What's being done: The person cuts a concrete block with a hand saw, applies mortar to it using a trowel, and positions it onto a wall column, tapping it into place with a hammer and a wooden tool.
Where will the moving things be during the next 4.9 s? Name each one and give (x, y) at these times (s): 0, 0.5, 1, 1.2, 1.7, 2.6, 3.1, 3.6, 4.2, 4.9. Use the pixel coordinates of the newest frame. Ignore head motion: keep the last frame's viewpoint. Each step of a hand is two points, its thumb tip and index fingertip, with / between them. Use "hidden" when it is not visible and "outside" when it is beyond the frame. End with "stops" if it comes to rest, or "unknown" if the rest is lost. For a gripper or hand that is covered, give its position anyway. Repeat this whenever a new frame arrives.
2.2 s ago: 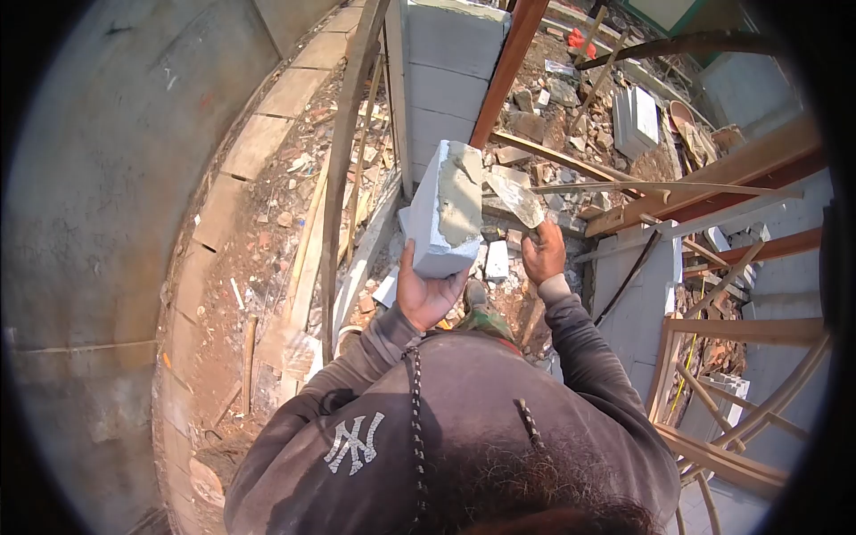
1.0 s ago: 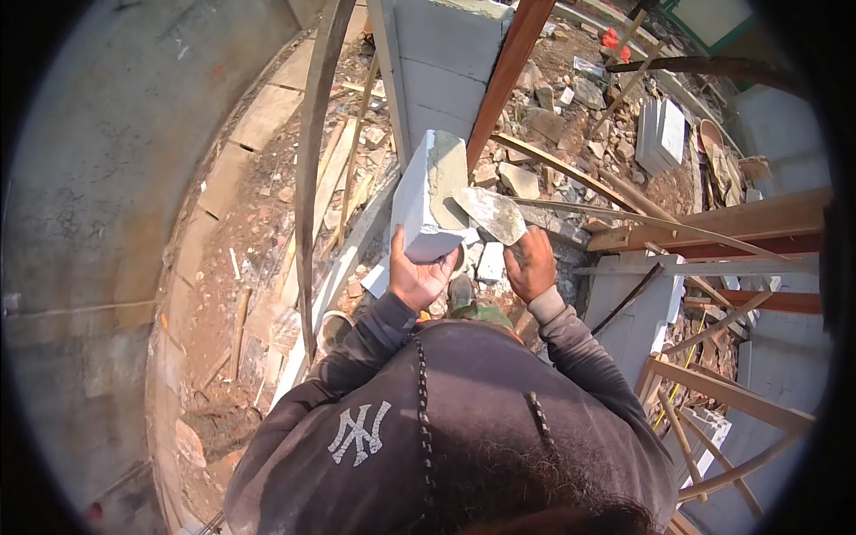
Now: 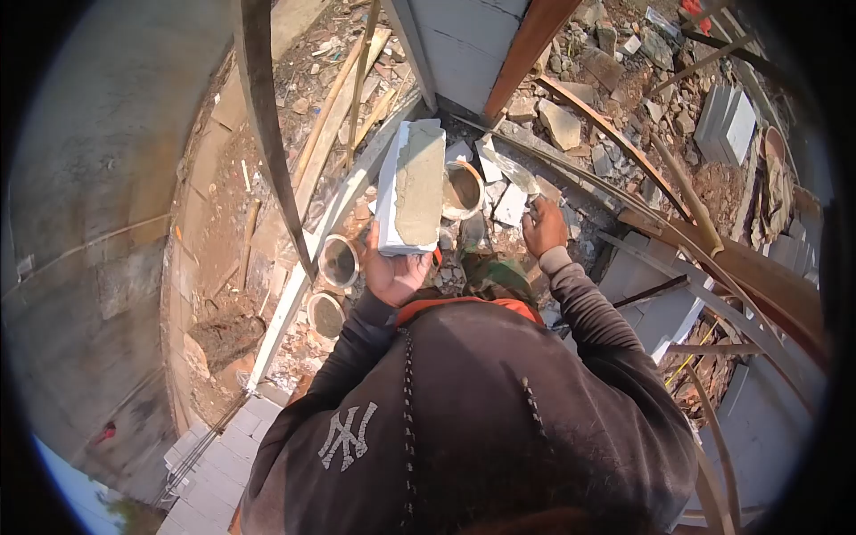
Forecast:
light grey concrete block: (412, 187) (383, 241) (412, 196) (440, 168) (510, 109) hidden hidden hidden hidden hidden
metal trowel with wooden handle: (514, 173) (461, 204) hidden hidden hidden hidden hidden (457, 193) stops
left hand: (377, 221)/(410, 213) (365, 238)/(384, 242) (410, 199)/(420, 208) (440, 165)/(456, 169) (410, 110)/(400, 95) unknown
right hand: (524, 216)/(531, 205) (463, 223)/(468, 220) (432, 227)/(425, 198) (453, 200)/(453, 172) (541, 162)/(572, 97) unknown

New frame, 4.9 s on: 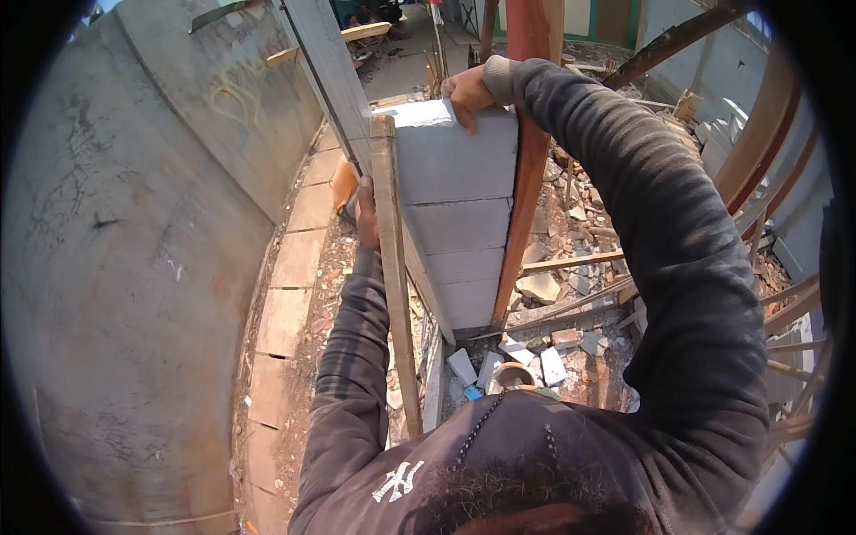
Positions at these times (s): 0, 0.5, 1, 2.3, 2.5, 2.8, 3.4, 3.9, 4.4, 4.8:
light grey concrete block: (452, 154) (451, 154) (452, 156) (442, 160) (435, 156) (433, 154) (476, 192) stops
left hand: (360, 181)/(386, 170) (362, 185)/(386, 176) (366, 201)/(386, 193) (361, 216)/(371, 210) (368, 191)/(377, 185) (391, 153)/(399, 152) (412, 162)/(416, 159) (354, 221)/(366, 208) (430, 325)/(400, 315) (496, 431)/(501, 442)
right hand: (473, 129)/(452, 110) (475, 129)/(452, 110) (430, 129)/(434, 99) (434, 136)/(447, 122) (429, 137)/(443, 118) (446, 156)/(451, 117) (562, 316)/(564, 288) (595, 404)/(596, 400) (588, 406)/(590, 411) (595, 379)/(596, 382)

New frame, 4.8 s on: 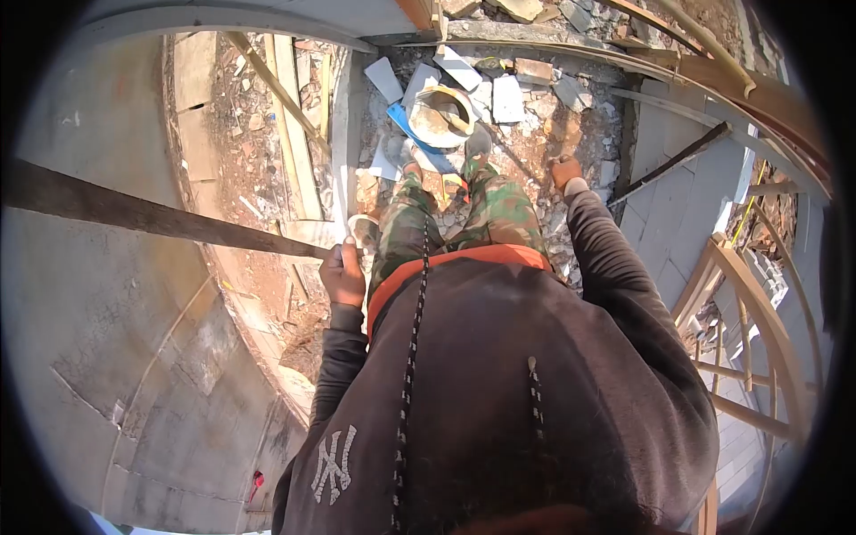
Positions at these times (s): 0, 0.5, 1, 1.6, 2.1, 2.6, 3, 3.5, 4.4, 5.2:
claw hammer with wooden handle: hidden hidden hidden (485, 179) (485, 179) (485, 179) (485, 179) (480, 178) (570, 224) hidden
left hand: (349, 239)/(359, 252) (359, 257)/(356, 259) (346, 238)/(344, 226) (381, 264)/(379, 264) (498, 336)/(498, 336) (477, 326)/(476, 326) (474, 281)/(448, 273) (437, 271)/(415, 257) (300, 201)/(250, 171) unknown
right hand: (548, 157)/(549, 161) (542, 210)/(541, 213) (506, 290)/(507, 289) (547, 286)/(553, 278) (639, 229)/(638, 230) (551, 196)/(550, 195) (514, 213)/(517, 208) (486, 194)/(497, 189) (557, 258)/(563, 248) unknown

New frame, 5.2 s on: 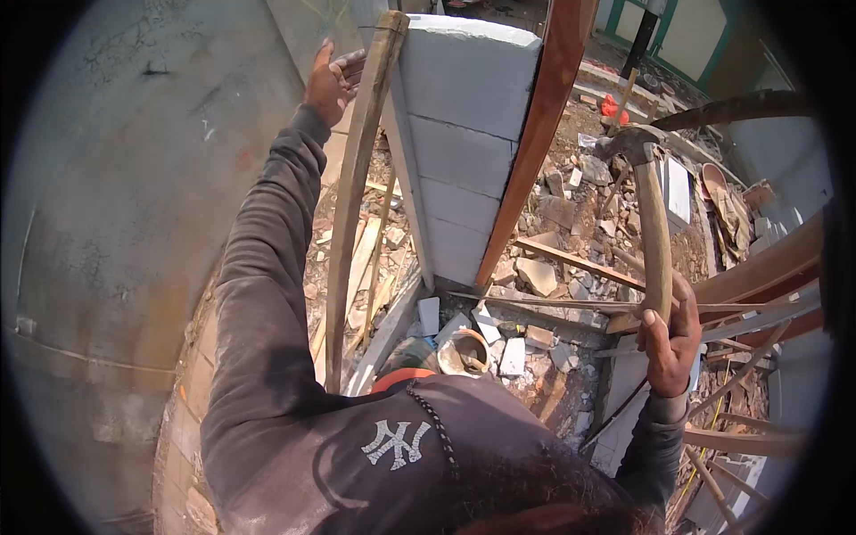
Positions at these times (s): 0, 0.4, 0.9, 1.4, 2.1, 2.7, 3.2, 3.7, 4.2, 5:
claw hammer with wooden handle: (651, 221) (599, 85) (528, 22) outside (529, 16) (621, 90) (678, 161) (590, 125) (541, 127) (545, 124)
left hand: (331, 43)/(368, 57) (374, 80)/(389, 80) (377, 92)/(394, 90) (379, 93)/(397, 91) (379, 91)/(396, 90) (382, 92)/(398, 96) (370, 93)/(396, 102) (427, 18)/(425, 15) (468, 45)/(468, 43) (493, 38)/(487, 33)
right hand: (652, 311)/(669, 269) (624, 201)/(650, 140) (565, 72)/(564, 25) (548, 21)/outside (547, 24)/(564, 12) (524, 56)/(545, 37) (663, 220)/(662, 210) (603, 124)/(592, 128) (555, 116)/(533, 108) (546, 108)/(539, 117)

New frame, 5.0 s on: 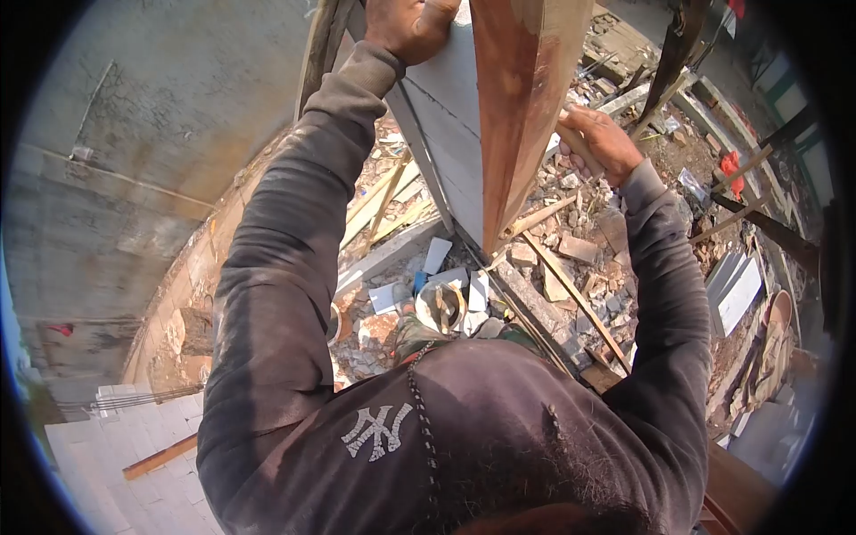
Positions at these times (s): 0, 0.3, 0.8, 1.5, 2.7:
claw hammer with wooden handle: (570, 135) (571, 132) (568, 122) (568, 110) hidden
left hand: (454, 4)/outside (394, 46)/(408, 45) (360, 3)/(408, 16) (391, 16)/(438, 33) outside
right hand: (567, 116)/(556, 123) (569, 109)/(558, 119) (565, 101)/(559, 114) (559, 100)/(552, 112) unknown

